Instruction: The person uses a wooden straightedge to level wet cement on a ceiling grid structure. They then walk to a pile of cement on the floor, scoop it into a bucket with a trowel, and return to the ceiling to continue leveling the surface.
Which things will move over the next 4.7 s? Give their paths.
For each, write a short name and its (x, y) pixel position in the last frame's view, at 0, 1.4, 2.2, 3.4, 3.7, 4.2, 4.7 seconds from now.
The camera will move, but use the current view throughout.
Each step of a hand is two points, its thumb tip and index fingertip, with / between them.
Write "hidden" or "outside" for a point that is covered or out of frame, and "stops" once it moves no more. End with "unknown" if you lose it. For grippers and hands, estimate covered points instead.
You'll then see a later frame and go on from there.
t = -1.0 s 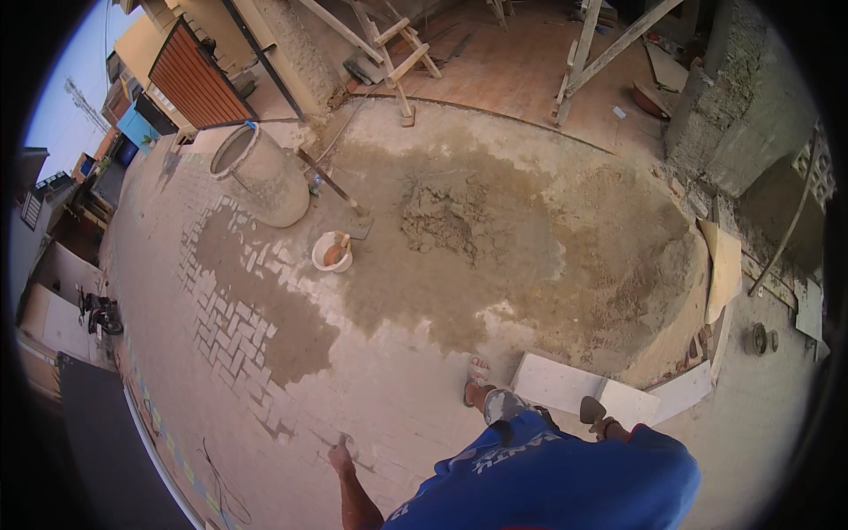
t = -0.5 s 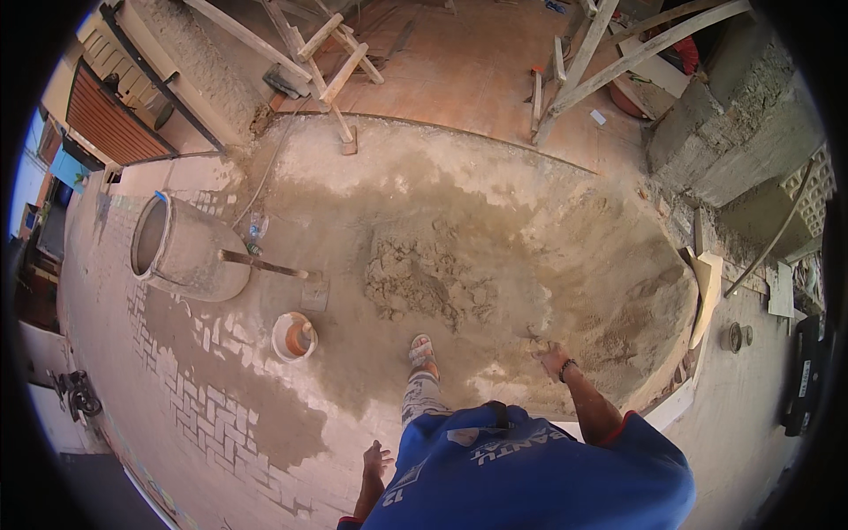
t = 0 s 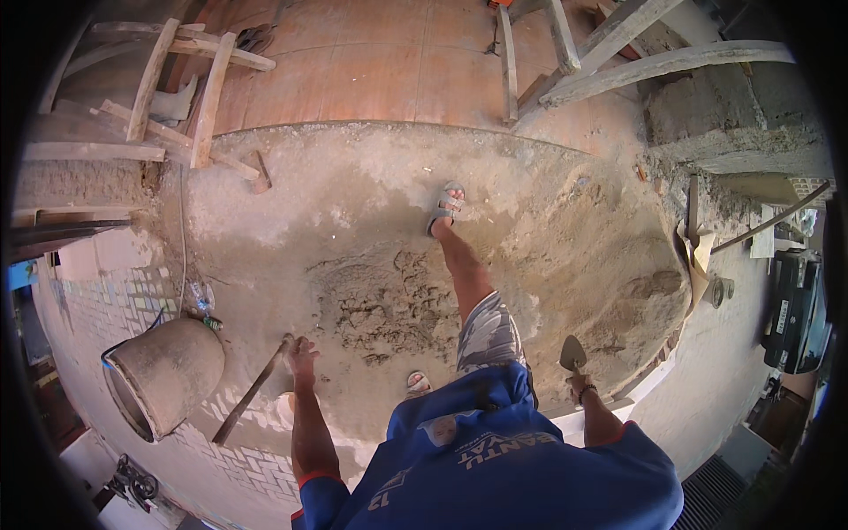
pointed metal trowel: (572, 356) outside outside (697, 19) (722, 44) (742, 47) (754, 77)
left hand: (306, 343)/(309, 341) outside outside outside outside outside unknown
right hand: (564, 380)/(566, 383) outside outside (691, 11)/(691, 13) (717, 38)/(717, 37) (738, 42)/(738, 42) (752, 73)/(751, 74)

